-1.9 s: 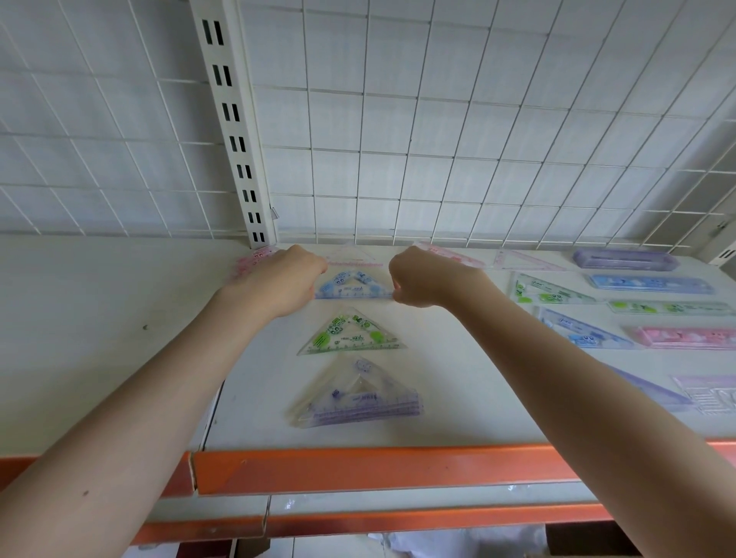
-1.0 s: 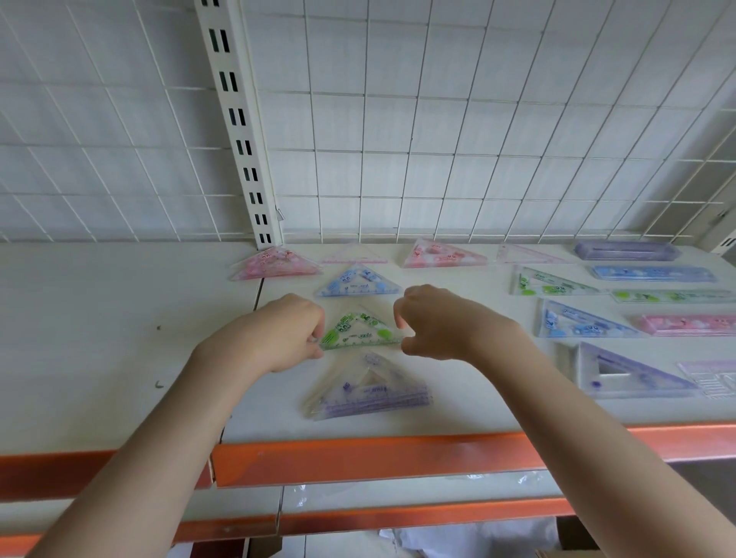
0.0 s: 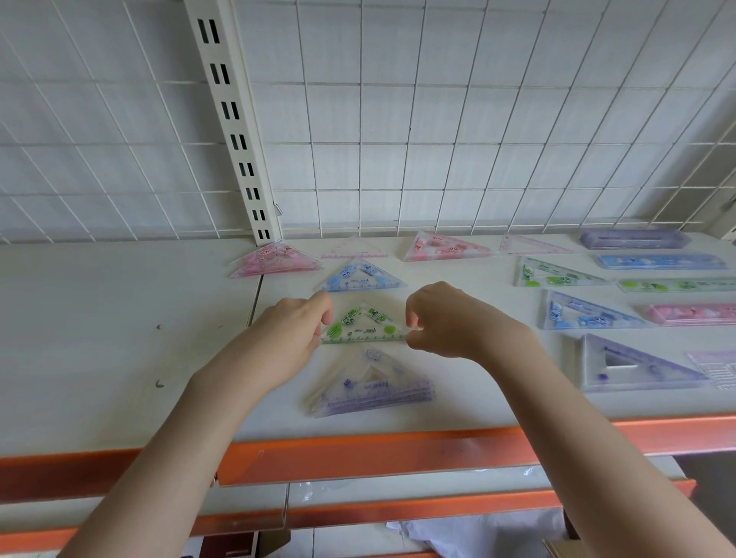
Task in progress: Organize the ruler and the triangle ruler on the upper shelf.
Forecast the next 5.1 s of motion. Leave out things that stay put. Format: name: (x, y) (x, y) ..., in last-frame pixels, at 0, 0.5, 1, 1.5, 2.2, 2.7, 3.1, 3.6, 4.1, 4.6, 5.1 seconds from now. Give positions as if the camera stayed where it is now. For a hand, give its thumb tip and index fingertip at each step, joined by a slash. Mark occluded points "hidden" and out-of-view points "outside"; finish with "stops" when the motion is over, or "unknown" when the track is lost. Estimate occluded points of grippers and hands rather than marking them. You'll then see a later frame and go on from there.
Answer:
left hand: (316, 329)/(326, 321) (341, 375)/(333, 338) (355, 397)/(337, 361) (319, 395)/(316, 385) (340, 399)/(343, 349) (369, 397)/(373, 306) (371, 390)/(374, 301) (338, 396)/(324, 362) (337, 391)/(325, 375) (325, 394)/(311, 394) (328, 385)/(314, 386)
right hand: (411, 329)/(417, 322) (408, 362)/(399, 333) (405, 395)/(395, 354) (422, 381)/(410, 361) (410, 394)/(410, 372) (385, 396)/(395, 383) (383, 396)/(390, 372) (409, 397)/(405, 367) (414, 389)/(410, 368) (449, 384)/(437, 376) (454, 380)/(454, 385)

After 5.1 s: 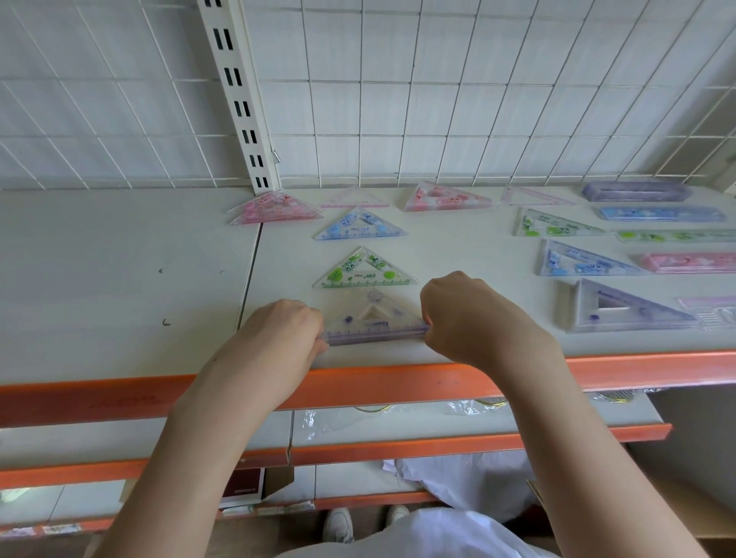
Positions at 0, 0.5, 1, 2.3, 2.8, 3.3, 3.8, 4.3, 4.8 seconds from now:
stack of purple triangle rulers: (373, 321) (373, 319) (364, 323) (357, 321) (358, 320) (358, 320) (363, 319) (376, 319) (379, 317)
left hand: (330, 324)/(316, 326) (333, 321)/(322, 319) (317, 330)/(309, 307) (314, 326)/(303, 314) (319, 336)/(308, 337) (322, 331)/(310, 337) (323, 329)/(311, 339) (325, 329)/(313, 339) (339, 331)/(306, 335)
right hand: (452, 318)/(452, 319) (450, 319)/(453, 319) (393, 318)/(372, 296) (394, 321)/(386, 309) (385, 324)/(371, 314) (383, 326)/(371, 317) (390, 329)/(372, 290) (434, 337)/(433, 319) (431, 331)/(432, 310)

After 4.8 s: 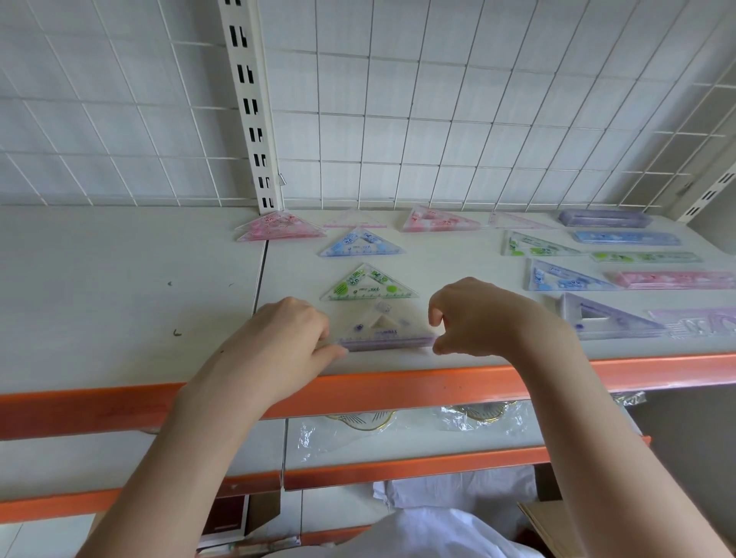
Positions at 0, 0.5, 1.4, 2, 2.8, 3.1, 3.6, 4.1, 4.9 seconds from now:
left hand: (350, 339)/(317, 343) (267, 231)/(260, 212) (254, 238)/(263, 198) (243, 236)/(250, 207) (243, 237)/(240, 235) (242, 236)/(237, 238) (219, 234)/(223, 239) (221, 229)/(229, 244) (232, 238)/(251, 212)
right hand: (434, 339)/(434, 321) (330, 234)/(331, 224) (299, 240)/(302, 216) (297, 240)/(305, 222) (309, 235)/(320, 230) (311, 235)/(321, 230) (274, 238)/(279, 223) (277, 238)/(280, 224) (318, 236)/(326, 229)

